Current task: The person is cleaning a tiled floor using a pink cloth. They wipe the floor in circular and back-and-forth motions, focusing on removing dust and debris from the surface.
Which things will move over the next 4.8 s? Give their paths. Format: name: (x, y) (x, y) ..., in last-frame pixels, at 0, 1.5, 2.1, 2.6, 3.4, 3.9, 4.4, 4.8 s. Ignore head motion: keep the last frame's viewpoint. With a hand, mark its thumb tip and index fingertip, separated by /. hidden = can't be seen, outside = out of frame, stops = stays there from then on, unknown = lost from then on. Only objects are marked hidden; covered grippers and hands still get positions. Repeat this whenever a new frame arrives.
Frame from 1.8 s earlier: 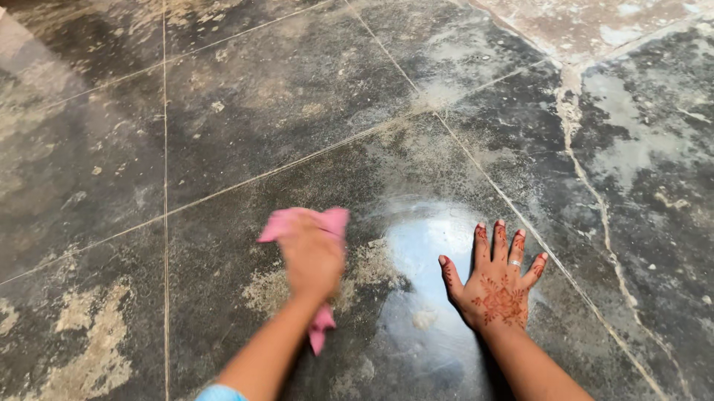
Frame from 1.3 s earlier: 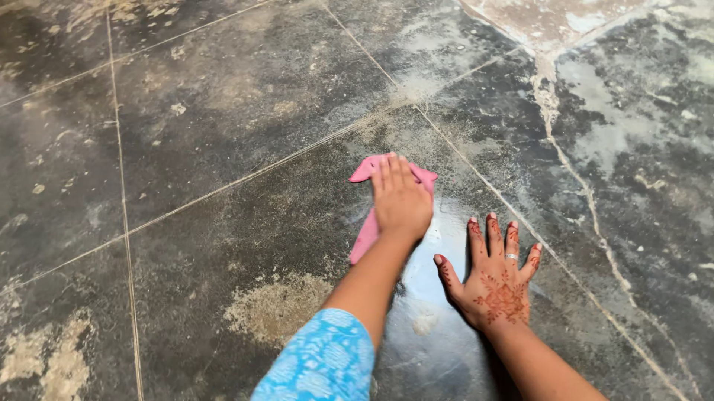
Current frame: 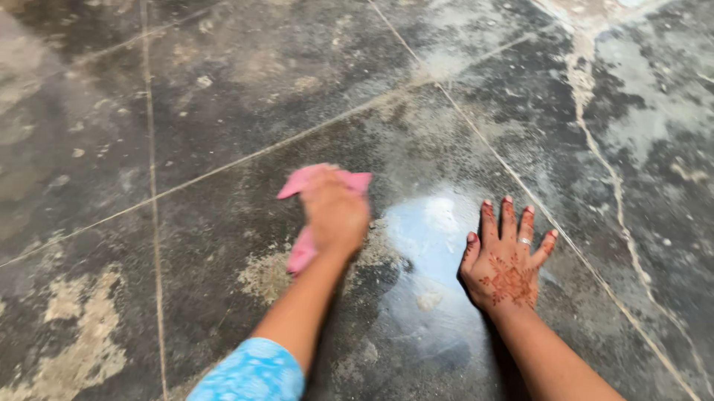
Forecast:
pink cloth: (322, 205) (293, 342) (301, 341) (566, 291) (575, 340) (526, 276) (485, 201) (588, 352)
left hand: (352, 192)/(332, 172) (317, 335)/(304, 291) (325, 333)/(313, 287) (606, 293)/(591, 249) (585, 342)/(615, 328) (559, 292)/(569, 277) (507, 176)/(512, 158) (587, 378)/(621, 351)
right hand: (473, 237)/(488, 203) (471, 264)/(485, 233) outside outside outside outside outside outside

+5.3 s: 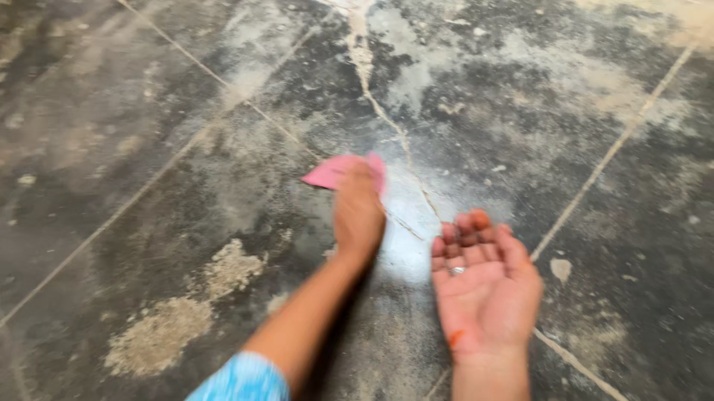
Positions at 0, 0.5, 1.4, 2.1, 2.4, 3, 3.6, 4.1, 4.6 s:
pink cloth: (351, 184) (392, 234) (257, 296) outside (232, 378) outside hidden hidden outside
left hand: (367, 191)/(369, 177) (412, 255)/(414, 241) (261, 312)/(258, 292) (170, 392)/(139, 366) (242, 383)/(251, 346) outside unknown
right hand: (503, 230)/(476, 218) (476, 235)/(452, 222) (372, 260)/(382, 239) outside/(359, 316) outside/(366, 315) outside unknown

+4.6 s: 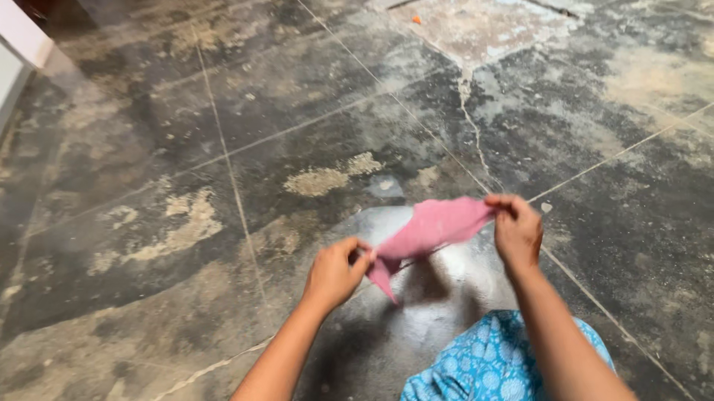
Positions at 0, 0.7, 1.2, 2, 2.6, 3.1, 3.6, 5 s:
pink cloth: (430, 232) (460, 253) (336, 295) (335, 254) (423, 199) (320, 265) (423, 228) (261, 278)
left hand: (366, 255)/(361, 249) (279, 280)/(252, 272) (274, 275)/(247, 267) (277, 274)/(249, 267) (283, 279)/(255, 269) (279, 272)/(253, 262) (281, 275)/(255, 265) (223, 319)/(191, 299)
right hand: (498, 209)/(487, 199) (432, 233)/(460, 216) (308, 295)/(319, 257) (308, 255)/(316, 229) (393, 187)/(411, 169) (307, 273)/(302, 242) (395, 232)/(408, 206) (234, 291)/(227, 263)

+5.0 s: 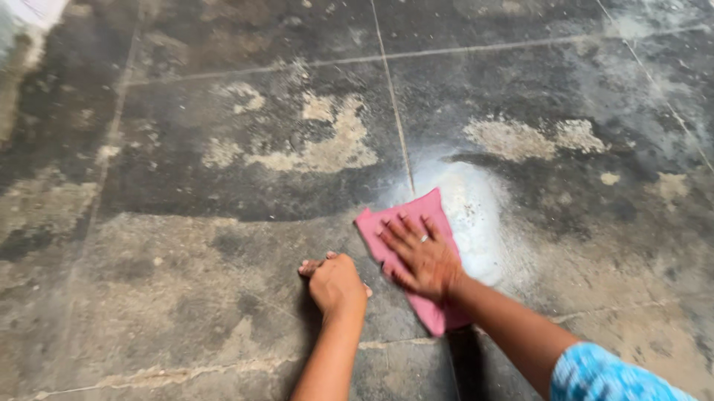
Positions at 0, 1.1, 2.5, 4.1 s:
pink cloth: (415, 252) (551, 303) (475, 303) (471, 144)
left hand: (360, 290)/(323, 252) (406, 309)/(396, 285) (450, 323)/(446, 296) (435, 154)/(439, 144)
right hand: (389, 266)/(384, 224) (663, 328)/(653, 304) (521, 249)/(540, 226) (513, 237)/(534, 218)

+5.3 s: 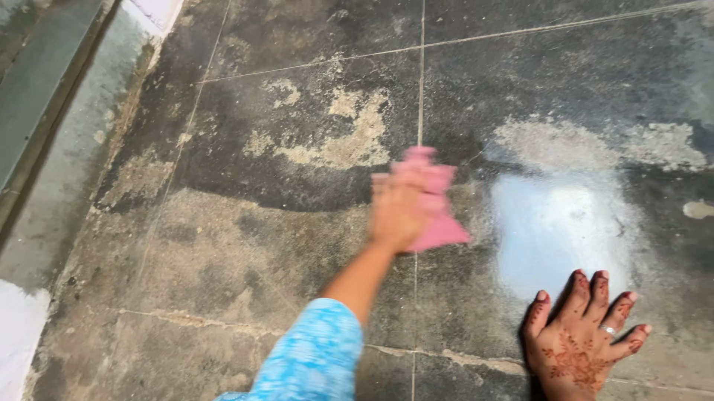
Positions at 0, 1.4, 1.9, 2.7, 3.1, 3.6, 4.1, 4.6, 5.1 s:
pink cloth: (423, 204) (379, 291) (420, 235) (370, 276) (374, 277) (464, 143) (560, 148) (358, 185) (610, 150)
left hand: (427, 201)/(418, 168) (403, 293)/(363, 261) (430, 254)/(427, 215) (390, 270)/(361, 238) (393, 272)/(363, 240) (490, 144)/(453, 117) (586, 162)/(576, 125) (369, 177)/(334, 161) (646, 169)/(637, 138)
right hand: (547, 298)/(586, 276) (539, 299)/(578, 275) (538, 298)/(576, 275) (530, 298)/(575, 275) (596, 260)/(634, 231) (600, 259)/(640, 230) (598, 261)/(650, 234) stops

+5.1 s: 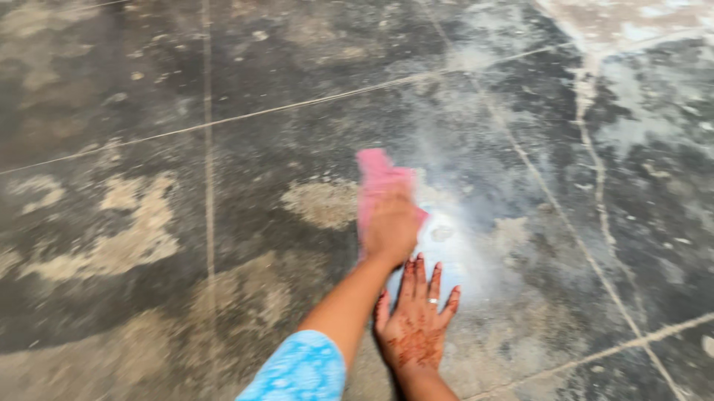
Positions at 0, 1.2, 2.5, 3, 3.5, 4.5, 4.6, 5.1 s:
pink cloth: (386, 200) (543, 246) (319, 369) (312, 350) (554, 322) (507, 324) (515, 304) (352, 265)
left hand: (411, 211)/(400, 188) (583, 281)/(568, 226) (343, 389)/(330, 338) (315, 339)/(302, 341) (615, 319)/(609, 317) (547, 313)/(537, 302) (549, 292)/(547, 272) (355, 245)/(339, 247)
right hand: (386, 293)/(416, 260) (399, 293)/(429, 257) (461, 346)/(465, 319) outside/(679, 299) outside/(702, 289) (673, 296)/(646, 278) (646, 290)/(619, 276) (662, 297)/(632, 280)

